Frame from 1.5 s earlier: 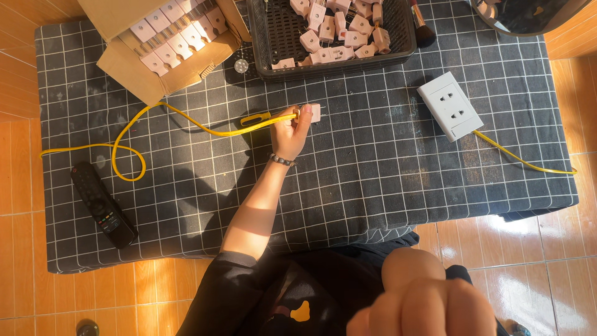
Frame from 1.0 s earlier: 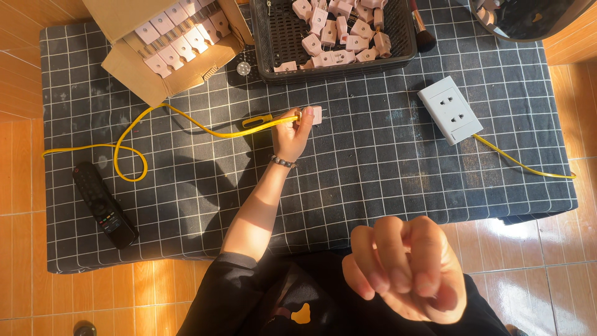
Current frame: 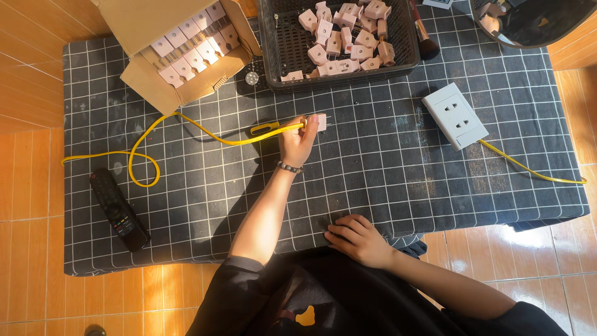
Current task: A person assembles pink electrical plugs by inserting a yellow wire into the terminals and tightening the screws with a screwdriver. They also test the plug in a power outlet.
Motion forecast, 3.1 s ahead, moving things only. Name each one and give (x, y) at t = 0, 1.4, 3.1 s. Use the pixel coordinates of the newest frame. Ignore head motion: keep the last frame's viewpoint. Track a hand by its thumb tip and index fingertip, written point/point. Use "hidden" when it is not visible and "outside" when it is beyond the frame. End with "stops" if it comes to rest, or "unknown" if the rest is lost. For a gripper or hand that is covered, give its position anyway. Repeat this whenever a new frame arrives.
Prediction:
white power outlet box: (454, 117) (400, 132) (329, 134)
left hand: (315, 114)/(314, 133) (310, 110)/(301, 132) (321, 124)/(312, 140)
right hand: (328, 241)/(328, 235) (393, 152)/(421, 104) unknown

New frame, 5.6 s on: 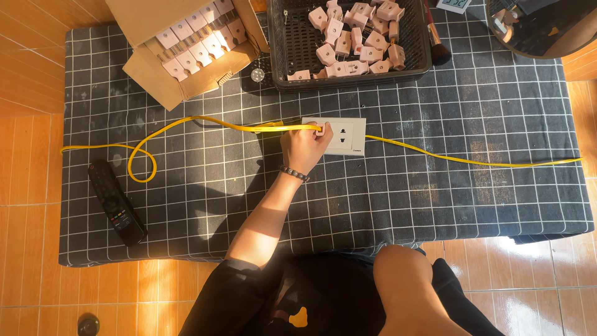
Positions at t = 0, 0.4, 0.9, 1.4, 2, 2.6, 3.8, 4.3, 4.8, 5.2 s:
left hand: (327, 125)/(317, 143) (327, 125)/(317, 142) (326, 124)/(314, 141) (327, 124)/(315, 142) (328, 124)/(318, 141) (329, 123)/(316, 142) (323, 125)/(316, 143) (323, 125)/(317, 142) (331, 123)/(323, 139) (332, 126)/(323, 127)

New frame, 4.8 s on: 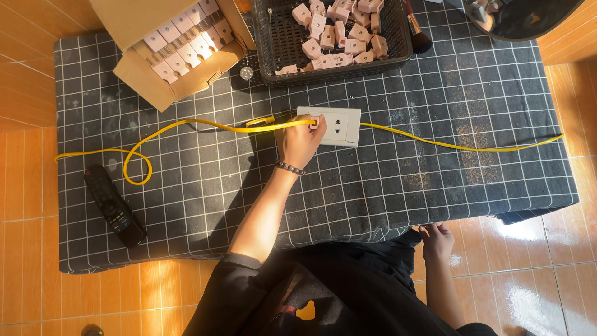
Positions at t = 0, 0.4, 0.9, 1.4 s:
pink plug with yellow cord: (313, 122) (316, 121) (341, 124) (341, 129)
left hand: (320, 115)/(313, 131) (320, 118)/(312, 119) (347, 121)/(338, 128) (348, 121)/(339, 132)
right hand: (426, 212)/(428, 217) (426, 213)/(429, 217) (426, 214)/(423, 216) (430, 211)/(425, 205)

